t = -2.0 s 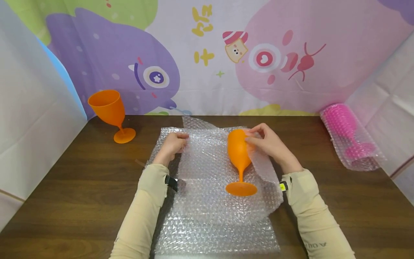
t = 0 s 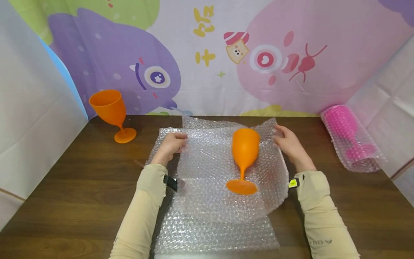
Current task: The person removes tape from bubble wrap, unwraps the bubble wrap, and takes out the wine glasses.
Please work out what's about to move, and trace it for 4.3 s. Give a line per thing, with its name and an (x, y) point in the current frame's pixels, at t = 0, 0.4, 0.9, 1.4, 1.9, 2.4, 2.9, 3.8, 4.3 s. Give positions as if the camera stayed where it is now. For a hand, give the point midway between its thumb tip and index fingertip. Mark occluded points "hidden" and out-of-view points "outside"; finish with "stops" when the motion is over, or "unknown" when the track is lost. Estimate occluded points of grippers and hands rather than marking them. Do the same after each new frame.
left hand: (186, 138) (186, 138) (185, 138) (186, 137) (183, 123) (202, 116) (228, 133) (237, 140) (235, 141)
right hand: (269, 131) (273, 136) (274, 141) (275, 149) stops

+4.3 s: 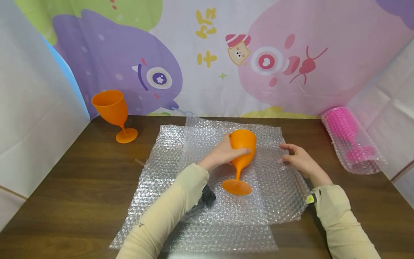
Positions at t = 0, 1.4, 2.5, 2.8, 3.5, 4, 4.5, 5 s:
orange plastic wine glass: (241, 156) (214, 125) (162, 110) (148, 110) (124, 111) (110, 118) (101, 125) (96, 131)
left hand: (237, 142) (203, 113) (156, 105) (142, 104) (117, 107) (101, 113) (98, 120) (96, 127)

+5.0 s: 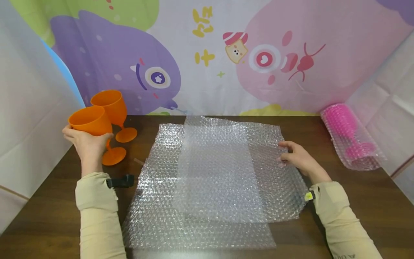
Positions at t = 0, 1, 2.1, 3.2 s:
left hand: (96, 127) (92, 122) (123, 88) (194, 97)
right hand: (275, 149) (274, 149) (291, 131) (344, 127)

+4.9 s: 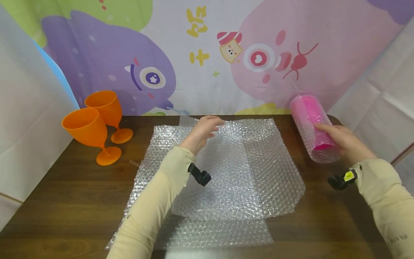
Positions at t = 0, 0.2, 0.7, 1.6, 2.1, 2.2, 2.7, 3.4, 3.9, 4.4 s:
pink plastic wine glass: hidden (302, 118) (279, 122) (251, 152) stops
pinkish bubble wrap sheet: hidden (305, 126) (284, 130) (251, 161) stops
left hand: (220, 120) (223, 118) (231, 120) (236, 127) (241, 128) (241, 129) (240, 130) (239, 131) (237, 128) (234, 129)

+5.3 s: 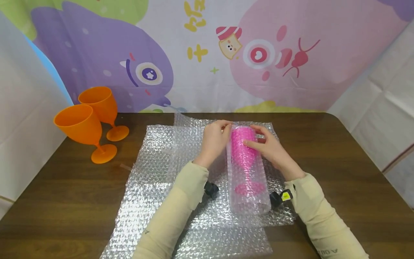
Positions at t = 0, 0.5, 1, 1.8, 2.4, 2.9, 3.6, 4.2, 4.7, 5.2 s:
pinkish bubble wrap sheet: (248, 170) (247, 170) (244, 171) (241, 171) stops
left hand: (229, 124) (228, 125) (223, 128) (218, 127) (214, 128) (203, 129) (196, 131) (192, 132) (191, 133) (188, 135)
right hand: (244, 133) (242, 134) (242, 135) (242, 135) (240, 136) (243, 135) (248, 133) (254, 131) (259, 132) (265, 133)

